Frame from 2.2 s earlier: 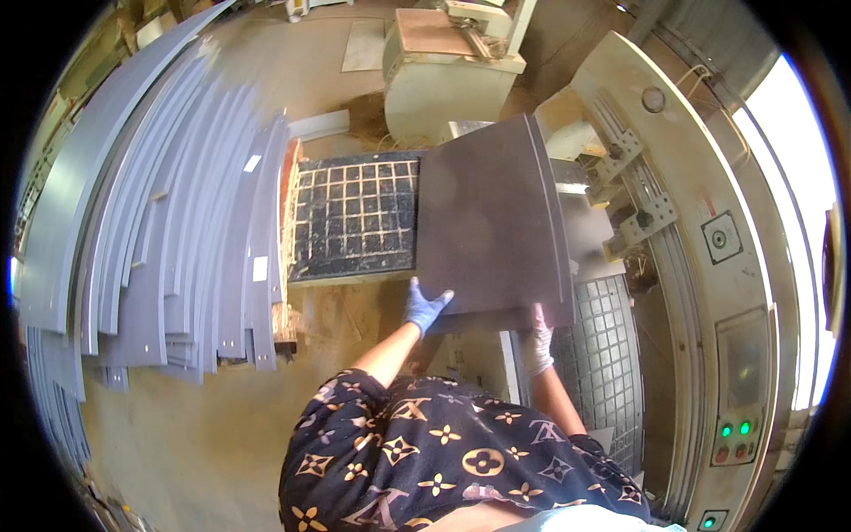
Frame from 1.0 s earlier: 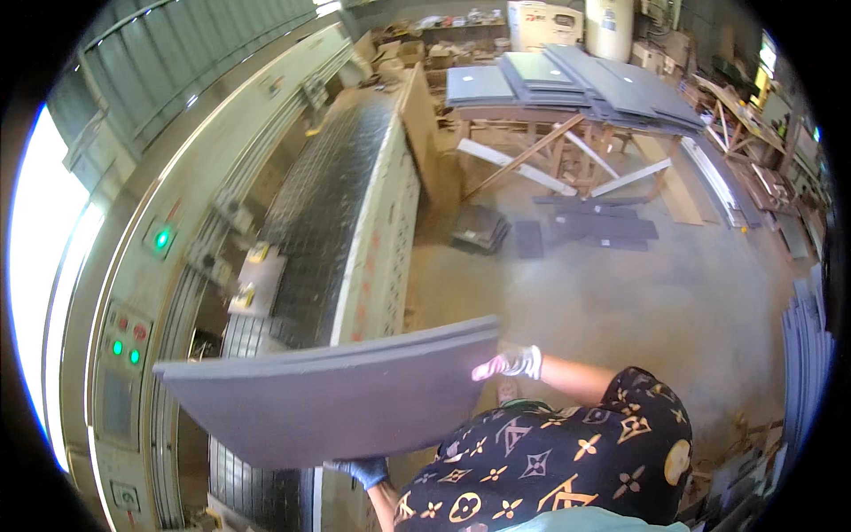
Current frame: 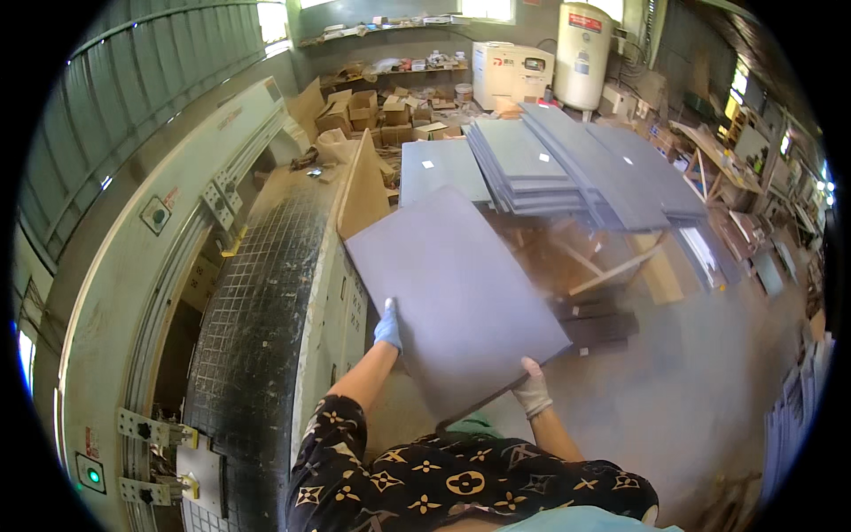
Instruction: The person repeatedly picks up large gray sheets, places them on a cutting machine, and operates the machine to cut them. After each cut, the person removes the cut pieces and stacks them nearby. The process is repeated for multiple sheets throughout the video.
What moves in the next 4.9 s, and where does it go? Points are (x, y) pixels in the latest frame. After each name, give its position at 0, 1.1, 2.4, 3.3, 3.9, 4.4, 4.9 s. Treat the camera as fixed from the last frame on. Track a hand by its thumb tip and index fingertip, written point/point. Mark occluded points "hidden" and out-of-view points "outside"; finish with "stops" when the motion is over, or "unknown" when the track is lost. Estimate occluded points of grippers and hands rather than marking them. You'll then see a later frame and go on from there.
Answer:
stack of large gray panels: (455, 299) (464, 156) stops
left hand: (387, 299)/(393, 316) (499, 531)/(501, 531) unknown
right hand: (523, 360)/(513, 354) (420, 358)/(421, 362) outside outside unknown

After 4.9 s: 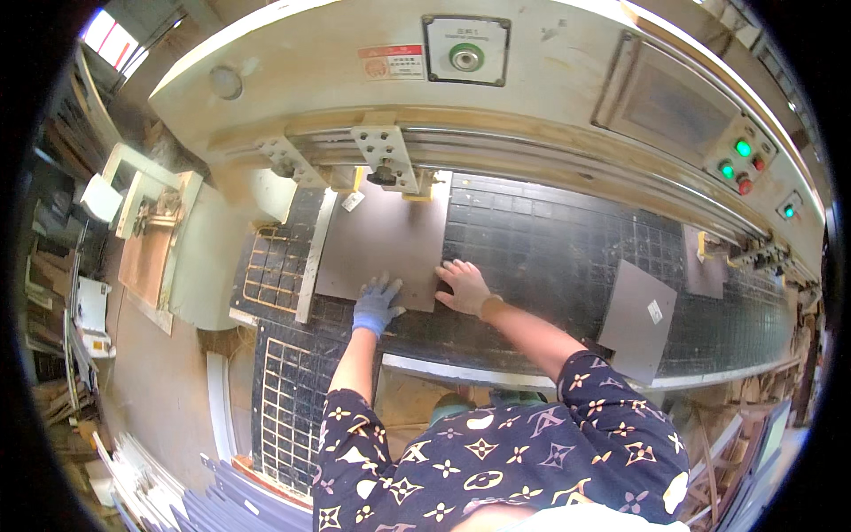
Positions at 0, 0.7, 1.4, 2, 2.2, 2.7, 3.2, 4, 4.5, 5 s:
gray rectangular panel with corner holes: (386, 242) (377, 249) (395, 248) (388, 245) (380, 242) (406, 238) stops
small notched gray panel: (703, 263) (703, 263) (703, 263) (703, 263) (703, 263) (703, 263) (703, 263) (700, 264) (699, 348) (713, 385)
small notched gray panel: (637, 321) (637, 321) (637, 321) (637, 321) (637, 321) (637, 321) (637, 321) (633, 302) (660, 307) (702, 272)
left hand: (400, 314)/(398, 284) (391, 225)/(371, 209) (319, 275)/(320, 270) (384, 432)/(380, 435) (401, 445)/(400, 443) (401, 239)/(377, 198) (482, 153)/(466, 106) (577, 323)/(583, 296) (610, 330)/(625, 316) (690, 307)/(691, 283)
right hand: (441, 298)/(442, 269) (551, 386)/(553, 374) (557, 389)/(558, 378) (444, 319)/(447, 284) (422, 314)/(428, 280) (443, 303)/(448, 275) (625, 374)/(634, 362) (685, 305)/(697, 297) (690, 384)/(684, 384) (705, 424)/(701, 418)

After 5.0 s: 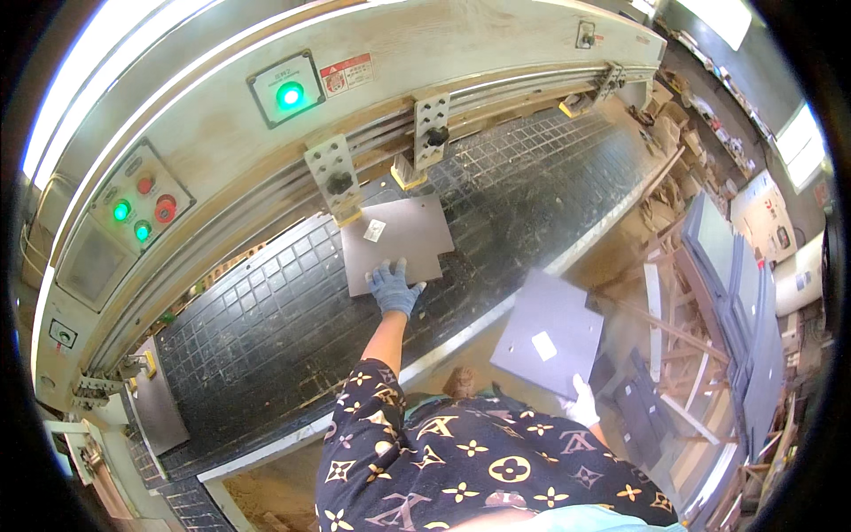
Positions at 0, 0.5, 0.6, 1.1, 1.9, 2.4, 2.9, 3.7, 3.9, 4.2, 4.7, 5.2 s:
small notched gray panel: (548, 332) (555, 351) (553, 351) (539, 381) (598, 334) hidden hidden hidden hidden hidden hidden hidden
small notched gray panel: (395, 243) (382, 230) (381, 228) (435, 132) stops
left hand: (423, 286)/(403, 261) (417, 248)/(395, 226) (416, 246)/(394, 223) (285, 100)/(280, 89) (365, 352)/(348, 338) (387, 408)/(367, 407) outside unknown
right hand: (578, 378)/(572, 372) (577, 398)/(568, 395) (571, 399)/(563, 395) (542, 410)/(537, 400) (576, 374)/(568, 380) (526, 331)/(523, 335) (384, 360)/(387, 362) (234, 385)/(239, 387) (208, 402)/(210, 400) (220, 440)/(221, 437) (231, 437)/(231, 434) (230, 473)/(236, 472)

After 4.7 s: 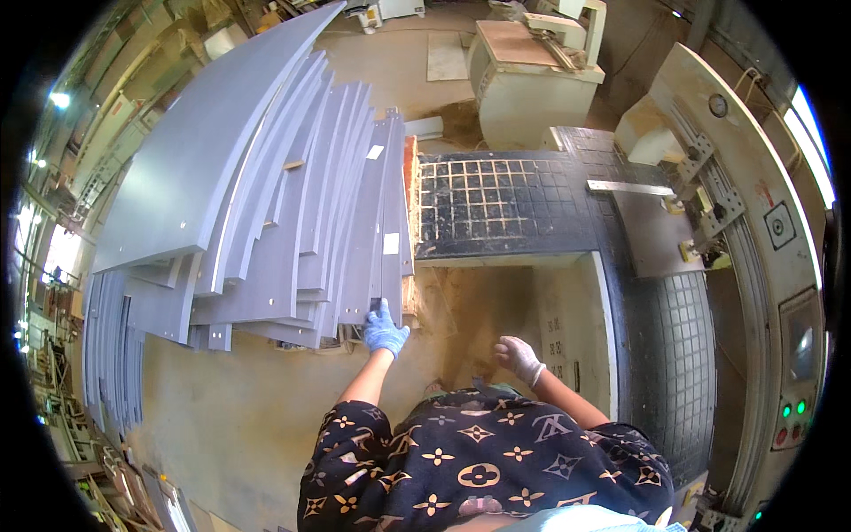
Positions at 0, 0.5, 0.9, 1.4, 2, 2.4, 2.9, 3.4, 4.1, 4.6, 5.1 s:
gray rectangular panel with corner holes: (658, 233) (658, 233) (658, 233) (658, 233) (666, 260) (645, 352) (637, 358) (622, 367) (508, 503) (492, 486) outside
narrow gray strip: (392, 213) (425, 270) (474, 306) (530, 267) (594, 206) (603, 197) (624, 191) hidden hidden hidden hidden
left hand: (408, 327)/(379, 298) (409, 394)/(395, 357) (393, 398)/(385, 360) (466, 355)/(459, 319) (535, 249)/(539, 217) (564, 206)/(571, 189) (612, 203)/(617, 182) (767, 232)/(780, 215) (633, 432)/(664, 429) (633, 426)/(667, 423) (633, 441)/(661, 428)
right hand: (503, 338)/(508, 343) (465, 337)/(466, 346) (431, 344)/(427, 346) (625, 294)/(629, 284) (659, 316)/(668, 316) (621, 419)/(634, 434) (622, 392)/(615, 386) (622, 411)/(617, 405) (507, 523)/(506, 520) outside/(496, 531) outside

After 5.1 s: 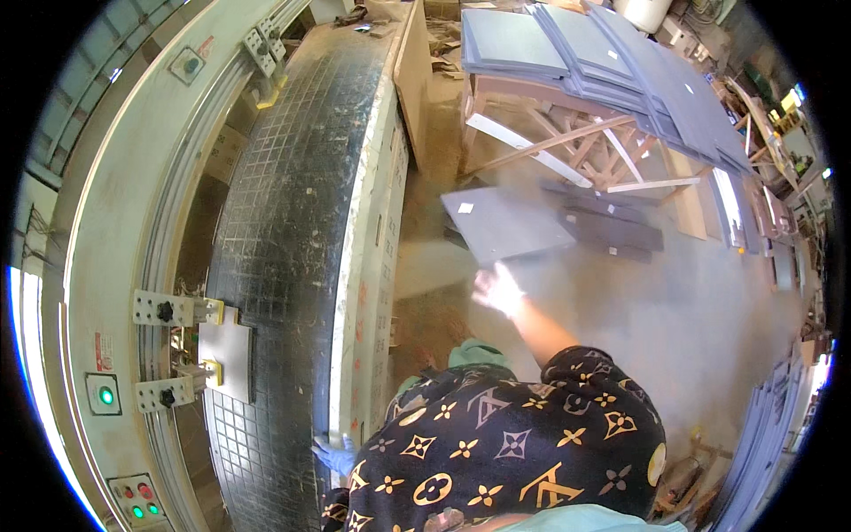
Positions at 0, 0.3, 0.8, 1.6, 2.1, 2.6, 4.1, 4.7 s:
gray rectangular panel with corner holes: (505, 223) (488, 224) (488, 224) (488, 224) (488, 224) (488, 224) hidden hidden
small notched gray panel: (227, 356) (227, 356) (227, 356) (213, 367) (302, 319) (470, 301) hidden hidden
left hand: (345, 436)/(313, 436) (376, 414)/(343, 420) (397, 405)/(367, 420) (223, 396)/(217, 406) (300, 356)/(278, 349) (386, 423)/(373, 418) outside outside
right hand: (495, 268)/(485, 274) (461, 307)/(457, 311) (472, 283)/(470, 285) (466, 358)/(467, 352) (362, 326)/(367, 320) (491, 310)/(497, 303) (435, 418)/(433, 413) outside

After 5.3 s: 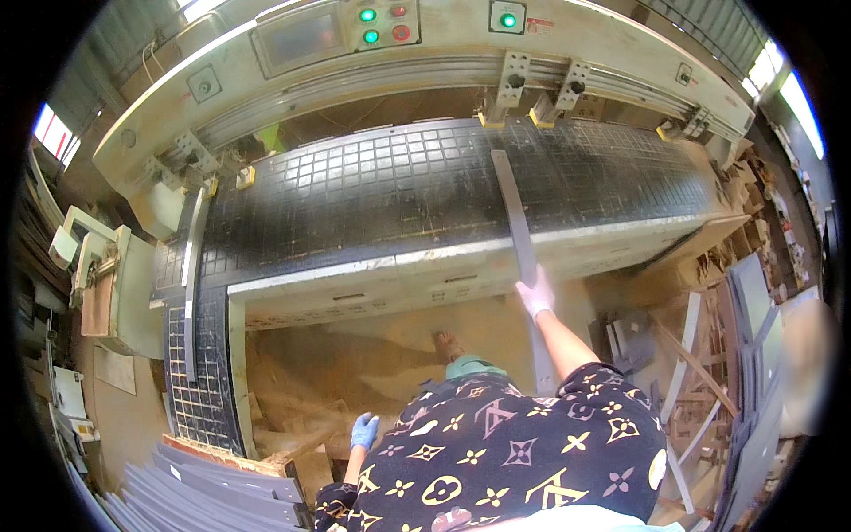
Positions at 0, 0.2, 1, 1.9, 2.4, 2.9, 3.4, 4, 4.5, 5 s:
narrow gray strip: (193, 286) (193, 286) (193, 286) (193, 286) (200, 276) (299, 222) (301, 287) (211, 289) (210, 252) hidden
narrow gray strip: (525, 259) (525, 221) (499, 187) stops
left hand: (378, 415)/(371, 410) (362, 414)/(356, 412) (369, 390)/(364, 391) (234, 374)/(218, 389) (202, 362)/(188, 367) (262, 332)/(259, 328) (271, 319)/(257, 297) (205, 320)/(194, 311) (202, 268)/(192, 262) (227, 88)/(220, 74)
right hand: (519, 283)/(541, 263) (517, 243)/(535, 228) (509, 57)/(509, 47) (408, 230)/(402, 221) (356, 251)/(353, 243) (306, 259)/(304, 233) (322, 249)/(305, 244) (337, 293)/(343, 285) (330, 284)/(338, 275) (349, 295)/(361, 288)

